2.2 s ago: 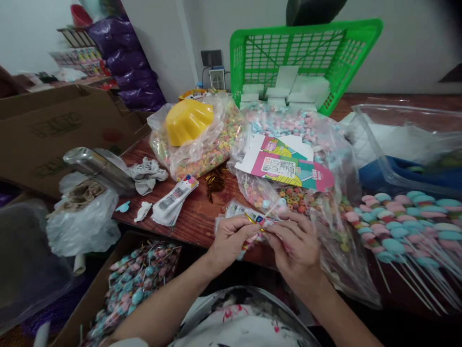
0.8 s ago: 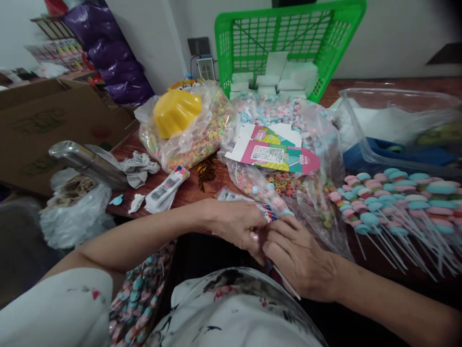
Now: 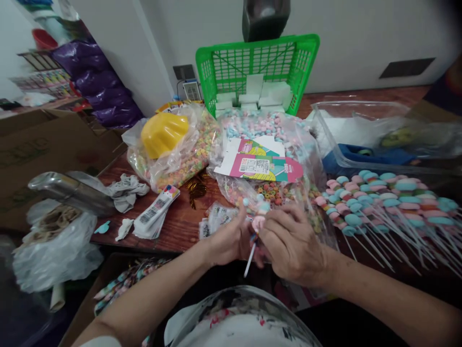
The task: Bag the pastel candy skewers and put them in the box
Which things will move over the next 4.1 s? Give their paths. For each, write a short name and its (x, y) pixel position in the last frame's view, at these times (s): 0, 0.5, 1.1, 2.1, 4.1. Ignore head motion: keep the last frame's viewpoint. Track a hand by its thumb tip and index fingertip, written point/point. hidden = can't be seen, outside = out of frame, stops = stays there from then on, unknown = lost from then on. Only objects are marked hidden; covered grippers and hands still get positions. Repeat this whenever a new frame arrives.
wrapped pastel candy skewer: (260, 218) (262, 196) (217, 273) hidden hidden
gold twist tie: hidden (259, 216) (226, 232) hidden hidden
left hand: (242, 200)/(274, 250) (233, 192)/(266, 214) (225, 241)/(229, 224) (232, 270)/(239, 261) (243, 224)/(247, 230)
right hand: (268, 236)/(263, 243) (273, 218)/(264, 221) (239, 239)/(232, 243) (268, 209)/(263, 211) (377, 243)/(365, 248)

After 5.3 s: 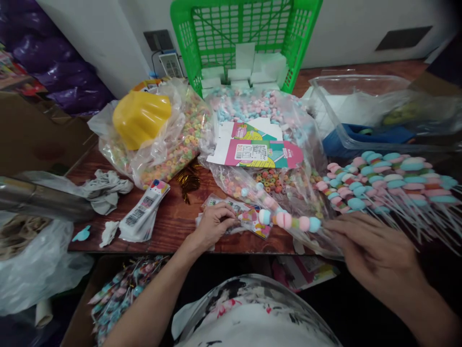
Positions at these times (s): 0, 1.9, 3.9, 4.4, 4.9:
pastel candy skewer: (289, 222) (268, 246) (249, 233) hidden hidden
clear printed candy bag: (248, 219) (263, 237) (250, 230) hidden hidden
left hand: (239, 220)/(238, 224) (290, 288)/(286, 251) (244, 225)/(254, 231) unknown

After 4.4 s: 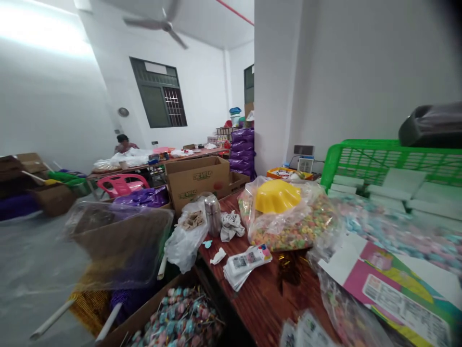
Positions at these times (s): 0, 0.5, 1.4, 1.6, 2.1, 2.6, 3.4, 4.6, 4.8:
pastel candy skewer: hidden hidden (261, 329) (254, 320) outside outside outside outside outside
clear printed candy bag: hidden hidden (260, 331) (253, 323) outside outside outside outside outside
gold twist tie: hidden hidden hidden hidden (333, 335) outside outside outside outside

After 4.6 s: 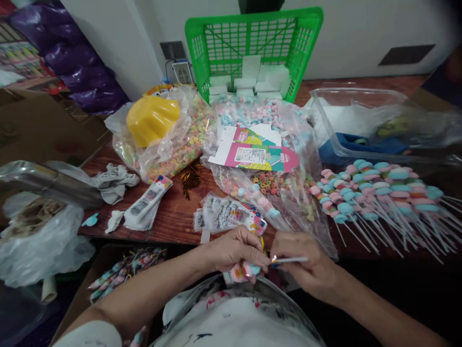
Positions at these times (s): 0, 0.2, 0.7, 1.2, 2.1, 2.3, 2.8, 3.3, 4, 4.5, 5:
pastel candy skewer: (245, 271) (237, 285) (239, 279) (260, 199) hidden hidden hidden hidden hidden hidden hidden
pastel candy skewer: hidden hidden hidden hidden hidden hidden hidden hidden (306, 201) (278, 213) (269, 221)
clear printed candy bag: (243, 272) (235, 285) (239, 279) (260, 199) hidden hidden hidden hidden hidden hidden hidden
gold twist tie: (266, 251) (269, 267) (262, 243) (257, 223) hidden hidden hidden hidden hidden hidden hidden
left hand: (272, 265)/(265, 268) (270, 291)/(265, 291) (258, 309)/(247, 292) (267, 223)/(274, 219) (156, 267)/(167, 261) (218, 233)/(226, 227) (233, 214)/(245, 214) (238, 213)/(244, 214) (234, 213)/(238, 217) (233, 214)/(230, 215) (234, 215)/(230, 217)
right hand: (275, 261)/(273, 272) (286, 297)/(266, 290) (264, 294)/(265, 294) (262, 222)/(270, 238) (205, 282)/(206, 273) (252, 228)/(249, 229) (355, 203)/(356, 209) (366, 208)/(358, 208) (342, 221)/(338, 226) (313, 227)/(309, 231) (310, 231)/(302, 231)

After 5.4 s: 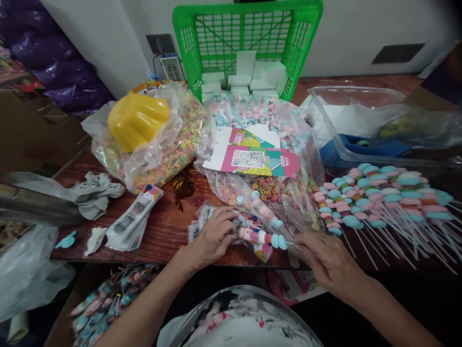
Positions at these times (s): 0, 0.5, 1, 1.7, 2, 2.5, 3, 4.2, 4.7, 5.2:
pastel candy skewer: (263, 238) (263, 248) (263, 253) (264, 263) (263, 267) (261, 266) (258, 273) (241, 296) (211, 298) (213, 270)
clear printed candy bag: (247, 239) (252, 248) (261, 260) (267, 271) (272, 278) (274, 284) (274, 291) outside outside (189, 288)
left hand: (235, 234)/(238, 235) (255, 251)/(251, 244) (266, 279)/(257, 254) (257, 277)/(265, 264) (250, 272)/(272, 244) (257, 315)/(267, 248) (282, 318)/(270, 284) (245, 264)/(248, 272) (240, 269)/(236, 279) (223, 273)/(219, 282)
right hand: (306, 247)/(296, 249) (307, 257)/(292, 258) (311, 257)/(294, 258) (308, 265)/(298, 275) (301, 268)/(299, 280) (310, 265)/(298, 271) (285, 265)/(277, 274) (249, 255)/(247, 260) (253, 268)/(230, 267) (230, 254)/(237, 269)

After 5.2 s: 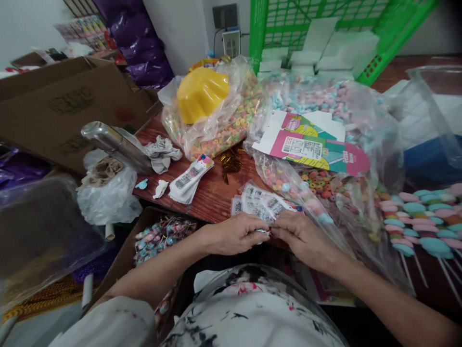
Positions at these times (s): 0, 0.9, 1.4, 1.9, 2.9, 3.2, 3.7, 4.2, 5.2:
pastel candy skewer: (258, 234) (209, 221) (207, 218) (207, 213) (222, 206) (214, 207) (204, 208) (213, 212) (250, 221)
clear printed candy bag: (258, 234) (208, 222) (206, 219) (207, 214) (223, 207) (214, 208) (204, 209) (213, 213) (249, 223)
gold twist tie: hidden hidden hidden hidden hidden hidden hidden (241, 176) (256, 203)
left hand: (273, 238)/(265, 245) (221, 206)/(220, 216) (218, 198)/(218, 205) (213, 191)/(216, 195) (225, 184)/(226, 187) (214, 185)/(216, 187) (204, 188)/(206, 189) (217, 190)/(219, 191) (261, 207)/(260, 218)
right hand: (275, 226)/(279, 242) (232, 182)/(235, 184) (244, 159)/(236, 162) (249, 159)/(249, 162) (255, 156)/(248, 140) (251, 170)/(247, 173) (228, 178)/(226, 180) (247, 177)/(244, 179) (273, 212)/(267, 193)

